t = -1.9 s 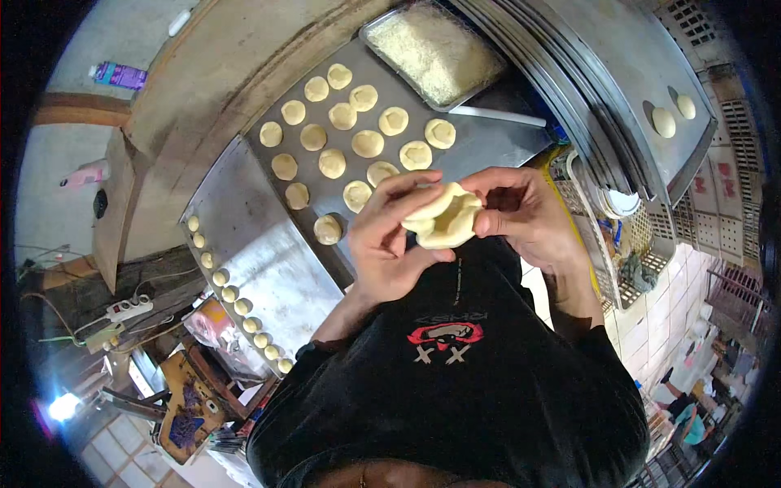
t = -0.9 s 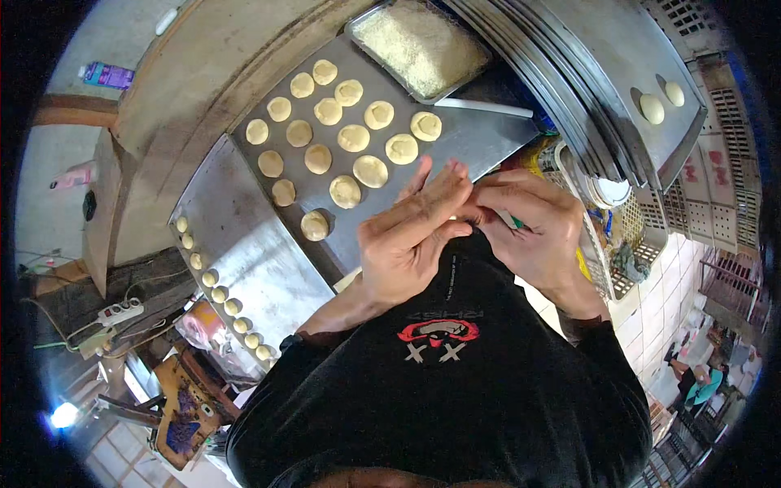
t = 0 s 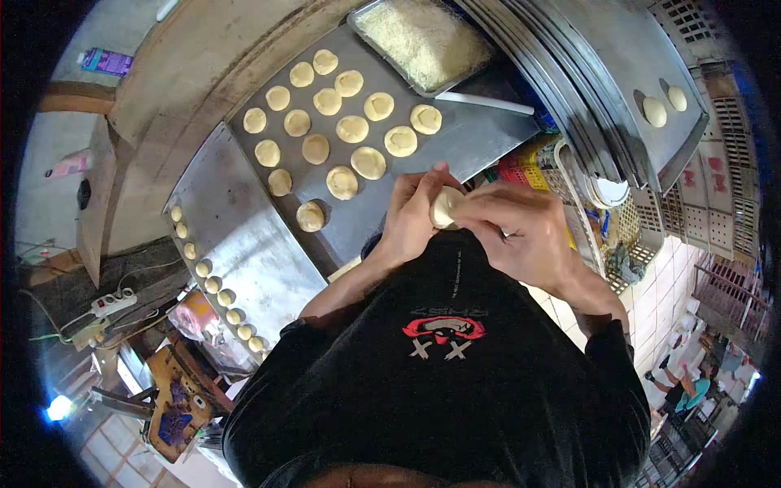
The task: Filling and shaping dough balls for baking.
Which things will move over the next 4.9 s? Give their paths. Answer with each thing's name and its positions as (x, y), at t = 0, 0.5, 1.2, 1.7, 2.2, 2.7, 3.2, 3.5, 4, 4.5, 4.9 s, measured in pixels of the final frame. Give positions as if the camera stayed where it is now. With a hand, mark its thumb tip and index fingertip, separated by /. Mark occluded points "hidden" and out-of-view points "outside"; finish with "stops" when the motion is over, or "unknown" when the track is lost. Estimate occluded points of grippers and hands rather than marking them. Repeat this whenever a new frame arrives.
pale dough piece: (447, 207) (444, 207) (505, 181) (637, 131) (692, 102) (683, 89) (690, 89) stops
pale dough piece: (426, 118) (426, 118) (426, 118) (426, 118) (426, 118) (426, 118) (426, 118) (426, 118) (426, 118) (428, 122) (477, 125)
left hand: (433, 159)/(456, 192) (420, 161)/(456, 188) (483, 135)/(509, 171) (618, 90)/(633, 136) (671, 128)/(658, 90) (620, 72)/(604, 56) (535, 83)/(527, 66) (427, 124)/(424, 107) (417, 156)/(403, 135) (418, 120)/(424, 113) (445, 129)/(450, 104)
right hand: (471, 221)/(458, 205) (467, 222)/(459, 207) (518, 207)/(525, 187) (645, 136)/(637, 121) (686, 107)/(693, 97) (682, 87)/(685, 80) (671, 107)/(676, 89) (648, 120)/(651, 97) (662, 128)/(681, 115) (596, 176)/(602, 165) (493, 149)/(490, 139)

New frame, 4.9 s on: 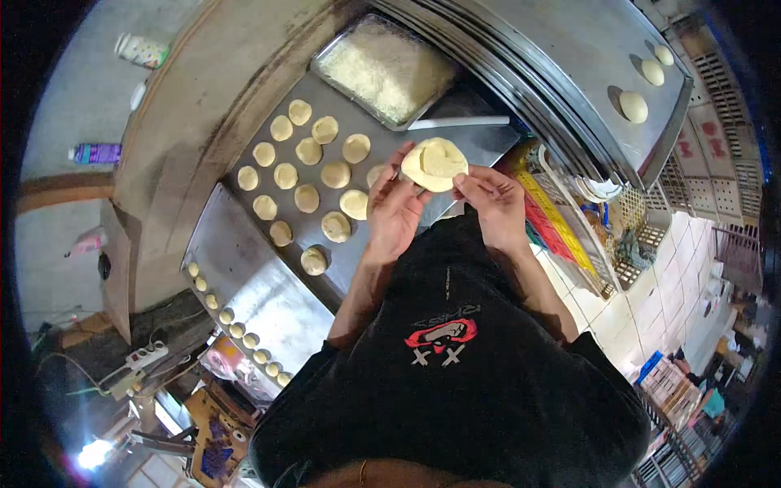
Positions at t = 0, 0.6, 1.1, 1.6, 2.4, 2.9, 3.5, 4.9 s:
pale dough piece: (436, 163) (395, 191) (413, 196) (451, 219) (408, 230) (383, 237) (392, 253) (555, 84)
left hand: (406, 174)/(410, 145) (386, 208)/(387, 165) (380, 213)/(377, 167) (446, 228)/(436, 181) (421, 235)/(437, 217) (366, 251)/(366, 202) (373, 203)/(417, 235) (574, 100)/(561, 61)
right hand: (459, 181)/(456, 171) (424, 223)/(429, 172) (468, 218)/(482, 189) (468, 237)/(466, 217) (443, 245)/(445, 228) (414, 242)/(407, 236) (421, 258)/(397, 255) (589, 157)/(603, 148)

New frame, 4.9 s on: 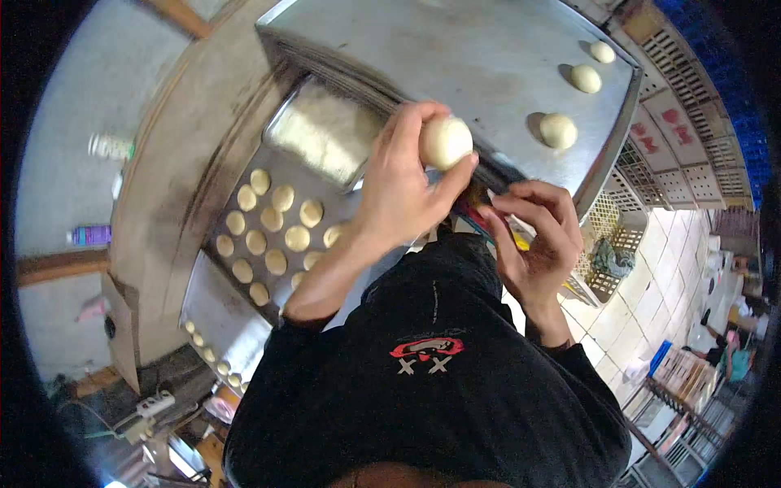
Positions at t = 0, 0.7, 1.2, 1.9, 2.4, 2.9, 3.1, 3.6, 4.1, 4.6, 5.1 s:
pale dough piece: (445, 142) (481, 73) stops
pale dough piece: (334, 235) (334, 235) (334, 235) (324, 255) (277, 293) (278, 302) (304, 332) (301, 331) (312, 329) (290, 318) (321, 325)
left hand: (468, 154)/(448, 115) (488, 79)/(477, 42) (345, 257)/(330, 250) (305, 271)/(302, 251) (285, 314)/(268, 286) (260, 316)/(264, 293) (329, 352)/(287, 309) (322, 346)/(294, 325) (314, 330)/(308, 320) (293, 329)/(269, 311) (296, 292)/(335, 302)
right hand: (488, 213)/(500, 202) (510, 187)/(522, 172) (419, 221)/(421, 207) (351, 248)/(349, 244) (304, 310)/(284, 280) (314, 306)/(305, 291) (319, 334)/(308, 307) (324, 331)/(307, 323) (327, 327)/(313, 322) (321, 321)/(304, 322) (336, 335)/(321, 334)

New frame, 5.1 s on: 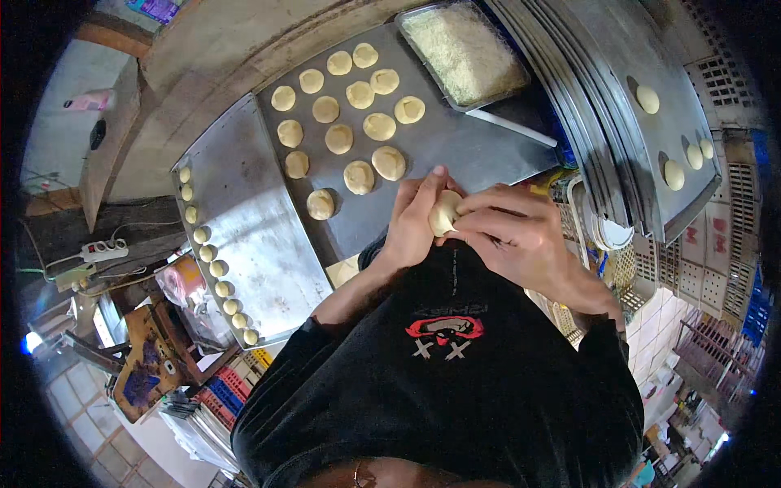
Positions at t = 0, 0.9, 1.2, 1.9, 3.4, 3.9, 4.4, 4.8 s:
pale dough piece: (445, 212) (517, 186) (562, 162) (614, 38) stops
pale dough piece: (388, 162) (388, 162) (388, 162) hidden (432, 142) (406, 163) (445, 163) (458, 194)
left hand: (428, 162)/(456, 197) (510, 134)/(526, 184) (583, 157)/(575, 162) (622, 54)/(610, 19) (395, 153)/(406, 131) (358, 144)/(413, 121) (454, 198)/(428, 120) (444, 202)/(441, 153)
right hand: (465, 231)/(461, 219) (552, 208)/(552, 195) (588, 186)/(598, 178) (597, 173)/(608, 170) (450, 154)/(455, 137) (421, 190)/(439, 151) (472, 181)/(475, 161) (479, 216)/(488, 187)

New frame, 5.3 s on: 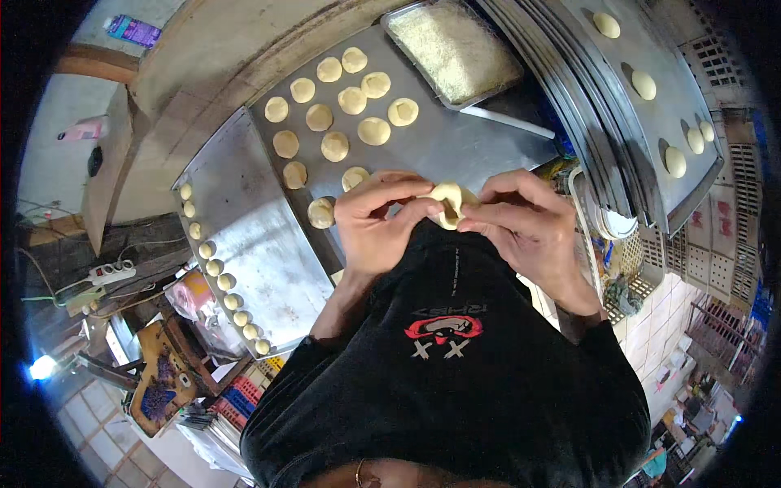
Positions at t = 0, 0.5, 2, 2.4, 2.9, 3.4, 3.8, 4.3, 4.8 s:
pale dough piece: (449, 205) (452, 204) (419, 209) (427, 216) (447, 195) (496, 182) (542, 130) outside outside
left hand: (441, 214)/(430, 187) (436, 208)/(439, 184) (394, 163)/(454, 190) (402, 172)/(435, 193) (420, 156)/(456, 175) (479, 132)/(511, 170) (563, 123)/(555, 125) outside outside
right hand: (469, 221)/(472, 208) (470, 228)/(470, 203) (444, 217)/(426, 200) (448, 222)/(437, 211) (472, 202)/(471, 188) (525, 183)/(520, 171) (562, 157)/(566, 145) (566, 160)/(573, 150) (551, 147)/(556, 135)

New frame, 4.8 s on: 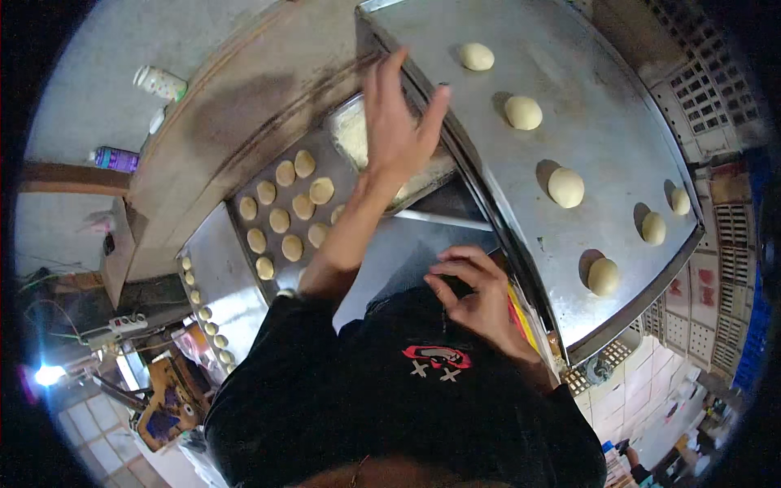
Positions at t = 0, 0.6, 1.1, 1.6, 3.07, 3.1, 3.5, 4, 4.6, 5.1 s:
pale dough piece: (309, 280) (309, 280) (307, 283) (295, 302) (315, 336) (314, 340) (313, 333) (313, 341) (317, 344) (328, 339)
left hand: (441, 98)/(406, 64) (335, 296)/(318, 294) (288, 296)/(286, 281) (296, 337)/(273, 294) (315, 349)/(300, 338) (314, 348)/(302, 339) (314, 341)/(298, 330) (284, 326)/(318, 318) (293, 316)/(329, 325) (309, 304)/(341, 316)
right hand: (432, 281)/(436, 271) (360, 303)/(359, 295) (333, 289)/(331, 280) (302, 325)/(300, 306) (323, 355)/(312, 346) (320, 356)/(310, 350) (321, 345)/(313, 341) (315, 357)/(313, 350) (319, 354)/(309, 350) (325, 355)/(312, 350)

